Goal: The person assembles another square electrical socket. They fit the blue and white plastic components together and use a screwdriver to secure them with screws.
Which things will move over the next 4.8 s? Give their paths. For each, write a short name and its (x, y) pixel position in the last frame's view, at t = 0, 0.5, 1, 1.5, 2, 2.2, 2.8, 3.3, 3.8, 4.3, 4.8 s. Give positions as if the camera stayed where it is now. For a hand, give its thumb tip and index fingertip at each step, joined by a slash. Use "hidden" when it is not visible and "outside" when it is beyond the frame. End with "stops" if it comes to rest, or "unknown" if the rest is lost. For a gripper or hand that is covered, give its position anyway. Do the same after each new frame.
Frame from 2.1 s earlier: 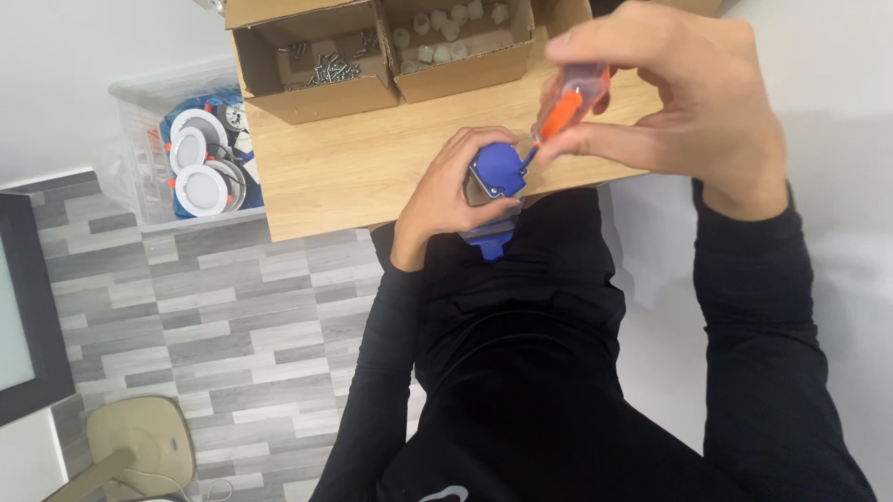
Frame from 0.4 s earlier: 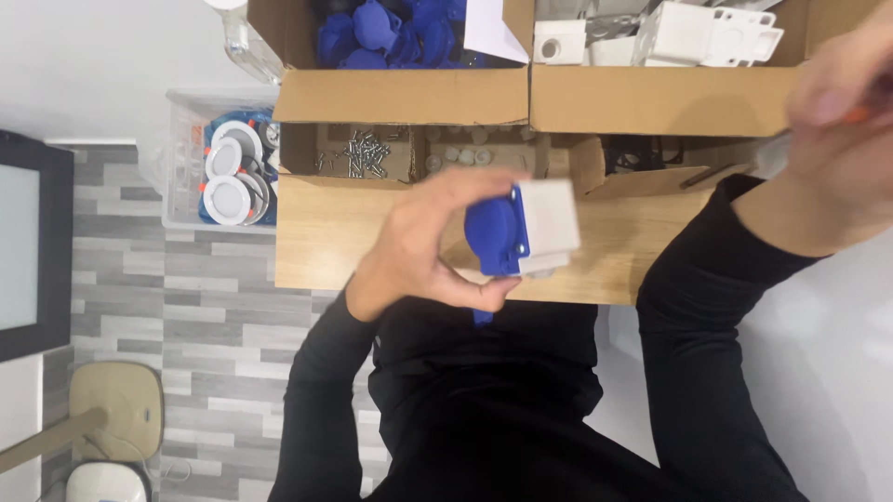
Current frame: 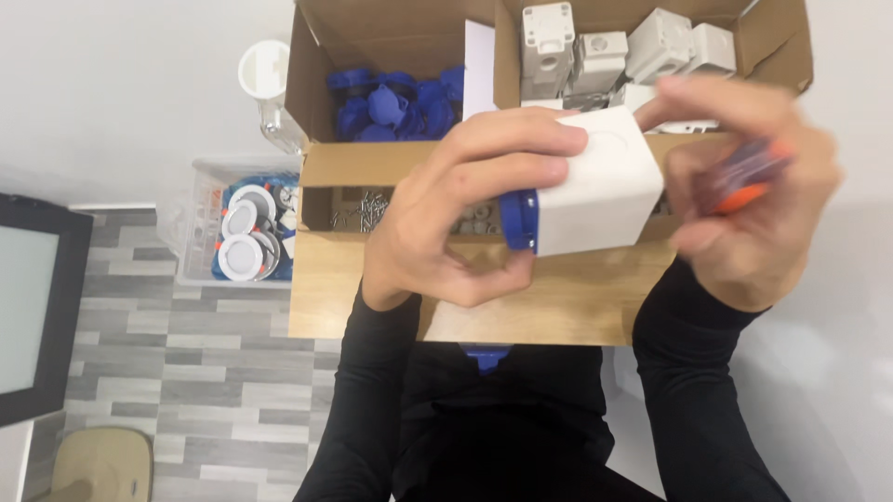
white square socket with blue lid: (579, 184) (560, 166) (543, 169) (573, 202) (555, 203) (560, 197) (550, 209) (557, 191) (531, 199) (535, 185) (543, 196)
orange-handled screwdriver: (726, 187) (670, 212) (649, 193) (691, 251) (650, 219) (659, 237) (645, 270) (654, 211) (631, 258) (653, 205) (663, 265)
left hand: (540, 228)/(556, 170) (539, 250)/(528, 84) (504, 208)/(526, 173) (536, 313)/(517, 104) (516, 252)/(532, 180) (505, 231)/(532, 193) (528, 270)/(530, 133) (514, 219)/(542, 190) (505, 297)/(511, 106) (504, 224)/(522, 164) (537, 297)/(520, 104)
right hand: (688, 240)/(681, 80) (588, 183)/(624, 139) (626, 282)/(622, 90) (605, 251)/(631, 169) (608, 313)/(613, 109) (574, 269)/(623, 135) (627, 210)/(599, 216) (638, 291)/(615, 100) (576, 222)/(581, 206) (610, 267)/(620, 99) (571, 225)/(603, 205)

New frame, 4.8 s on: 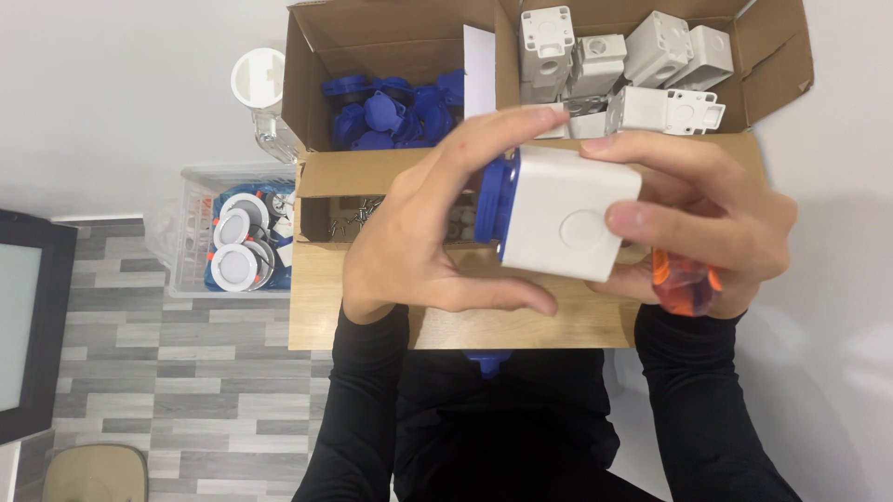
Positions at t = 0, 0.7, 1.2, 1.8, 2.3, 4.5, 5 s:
white square socket with blue lid: (558, 212) (545, 195) (540, 217) (213, 178) (203, 217) hidden hidden
orange-handled screwdriver: (684, 280) (661, 229) (670, 266) (766, 263) (637, 271) (590, 271) (589, 268)
left hand: (554, 314)/(538, 122) (518, 205)/(551, 184) (550, 282)/(552, 157) (144, 241)/(171, 120) (179, 214)/(193, 202) unknown
right hand: (586, 240)/(620, 221) (557, 262)/(617, 149) (588, 208)/(621, 208) (647, 253)/(712, 177) (573, 321)/(568, 249) (538, 284)/(542, 271) (544, 279)/(547, 271)

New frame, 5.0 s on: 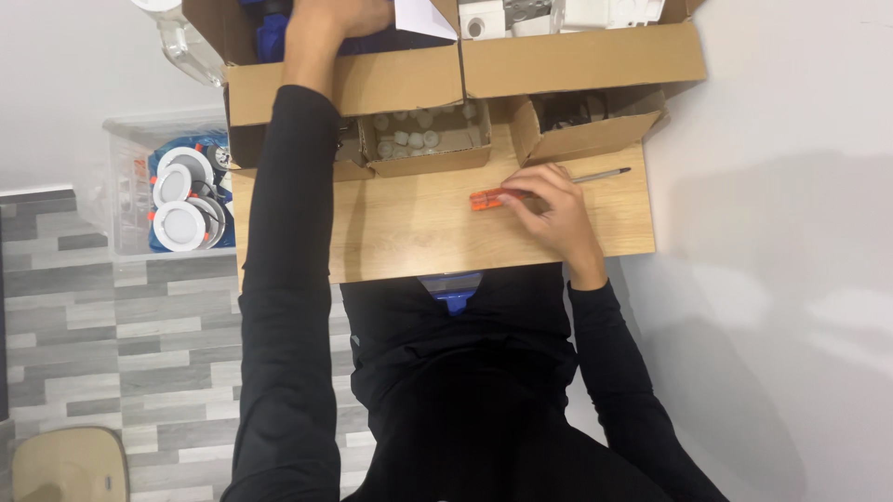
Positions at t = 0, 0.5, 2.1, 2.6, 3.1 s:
blue socket cover with black core: hidden (359, 141) (464, 248) (465, 245) (466, 238)
thin black square gasket: hidden hidden hidden (586, 189) (471, 260)
right hand: (500, 198)/(503, 189) (587, 131)/(589, 128) unknown

